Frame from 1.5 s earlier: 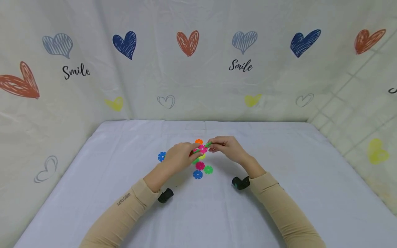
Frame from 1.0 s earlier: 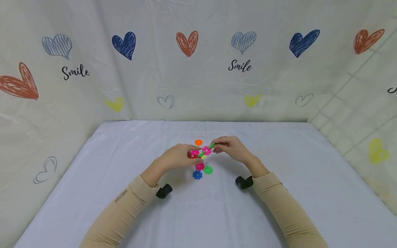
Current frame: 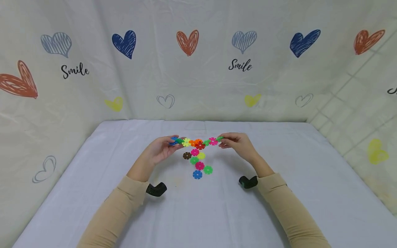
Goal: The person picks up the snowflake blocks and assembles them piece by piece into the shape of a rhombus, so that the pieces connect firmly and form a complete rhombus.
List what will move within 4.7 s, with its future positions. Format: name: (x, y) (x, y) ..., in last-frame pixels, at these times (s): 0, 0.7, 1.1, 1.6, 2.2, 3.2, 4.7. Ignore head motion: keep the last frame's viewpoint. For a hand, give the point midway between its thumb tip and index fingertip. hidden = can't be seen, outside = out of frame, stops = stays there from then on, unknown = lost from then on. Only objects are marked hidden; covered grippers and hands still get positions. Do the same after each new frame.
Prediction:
multicolored snowflake block assembly: (196, 144) (191, 143) (187, 138) (193, 141) (196, 143) (198, 158) (201, 165)
green snowflake block: (208, 170) (208, 170) (208, 170) (207, 170) (212, 164) (214, 142) (198, 145)
left hand: (182, 137) (176, 135) (171, 134) (176, 136) (177, 137) (185, 141) (195, 143)
right hand: (225, 140) (219, 157) (214, 168) (213, 170) (219, 163) (222, 141) (207, 149)

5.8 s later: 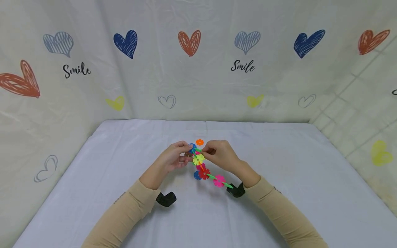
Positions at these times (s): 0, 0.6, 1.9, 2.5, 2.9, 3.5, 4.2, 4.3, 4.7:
multicolored snowflake block assembly: (203, 170) (202, 171) (193, 167) (190, 167) (190, 167) (190, 168) (192, 166) stops
green snowflake block: (199, 151) (198, 153) (188, 148) (186, 148) (187, 147) (187, 148) (188, 146) stops
orange snowflake block: (200, 142) (200, 142) (200, 142) (200, 142) (200, 142) (200, 142) (204, 141) (205, 139) (208, 139)
left hand: (196, 147) (195, 149) (188, 146) (186, 145) (187, 146) (187, 146) (188, 144) stops
right hand: (207, 155) (206, 156) (209, 154) (209, 145) (208, 142) (206, 143) (210, 139) (211, 138) (214, 138)

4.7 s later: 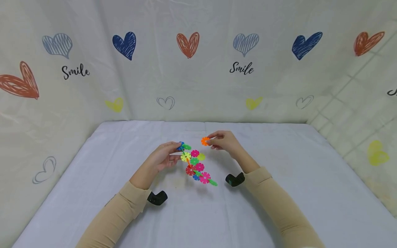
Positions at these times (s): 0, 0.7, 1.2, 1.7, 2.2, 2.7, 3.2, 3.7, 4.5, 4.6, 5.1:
multicolored snowflake block assembly: (190, 167) (194, 169) (195, 170) (196, 170) (196, 172) (195, 171) (192, 168) (191, 168) (184, 160) stops
orange snowflake block: (205, 141) (201, 151) (198, 153) (198, 153) (198, 155) (197, 154) (197, 151) (193, 152) (187, 144) stops
left hand: (187, 145) (190, 147) (192, 148) (192, 149) (193, 151) (193, 149) (193, 148) (194, 148) (186, 142) stops
right hand: (212, 140) (209, 151) (207, 154) (206, 154) (206, 155) (206, 154) (206, 151) (203, 152) (207, 152) (207, 154) (206, 157)

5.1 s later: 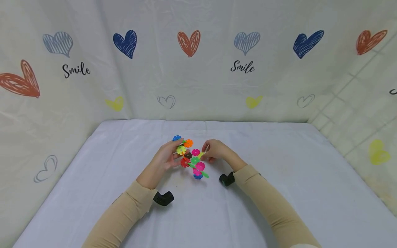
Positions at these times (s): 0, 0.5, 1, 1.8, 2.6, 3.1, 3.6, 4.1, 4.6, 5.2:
yellow snowflake block: (202, 155) (203, 155) (204, 151) (200, 146) (199, 146) (198, 147) (198, 147) (197, 148) (198, 144) (196, 143)
left hand: (188, 139) (189, 140) (191, 139) (193, 139) (197, 141) (197, 143) (197, 144) (196, 143) (195, 141) (194, 141)
right hand: (207, 156) (211, 155) (211, 151) (208, 149) (207, 150) (206, 151) (206, 152) (204, 153) (206, 148) (204, 147)

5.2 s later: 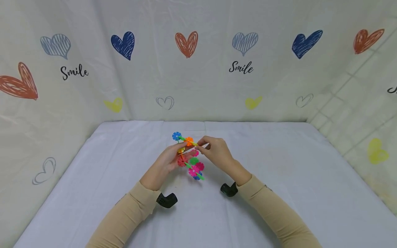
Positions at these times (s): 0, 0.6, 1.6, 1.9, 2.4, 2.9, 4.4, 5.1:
multicolored snowflake block assembly: (185, 156) (172, 151) (170, 152) (173, 153) (179, 154) (181, 154) (184, 156) (184, 156)
green snowflake block: (183, 138) (168, 135) (166, 136) (169, 137) (177, 139) (180, 139) (182, 140) (183, 141)
orange snowflake block: (189, 141) (174, 135) (172, 136) (175, 137) (183, 140) (185, 141) (187, 143) (187, 145)
yellow snowflake block: (195, 144) (180, 138) (178, 138) (180, 140) (188, 143) (191, 145) (192, 149) (193, 150)
magenta snowflake block: (200, 166) (200, 166) (199, 166) (200, 166) (201, 159) (201, 152) (198, 153) (198, 156)
left hand: (193, 142) (178, 136) (177, 134) (179, 135) (187, 139) (192, 140) (196, 143) (198, 145)
right hand: (202, 148) (205, 163) (206, 166) (207, 166) (208, 158) (209, 152) (206, 155) (206, 155)

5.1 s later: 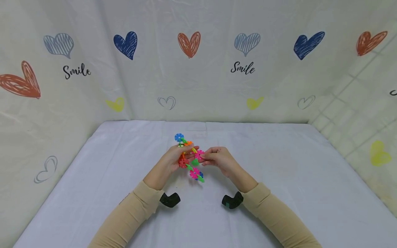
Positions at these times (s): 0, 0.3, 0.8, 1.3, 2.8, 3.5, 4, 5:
multicolored snowflake block assembly: (185, 156) (185, 156) (184, 155) (184, 157) (177, 152) (178, 154) (179, 154) (183, 154)
green snowflake block: (184, 141) (184, 141) (182, 140) (182, 141) (173, 137) (171, 141) stops
orange snowflake block: (189, 145) (188, 144) (187, 144) (187, 144) (178, 140) stops
yellow snowflake block: (194, 150) (193, 150) (192, 149) (192, 149) (184, 143) (185, 144) stops
magenta snowflake block: (199, 156) (198, 155) (196, 154) (197, 153) (189, 146) (191, 145) (192, 144) (194, 144)
green snowflake block: (195, 163) (195, 163) (195, 163) (195, 163) (195, 163) (194, 161) (196, 159) (199, 149)
left hand: (199, 145) (198, 145) (197, 144) (197, 145) (180, 138) (184, 141) stops
right hand: (208, 155) (206, 156) (204, 155) (205, 155) (201, 160) (201, 161) (202, 161) (205, 154)

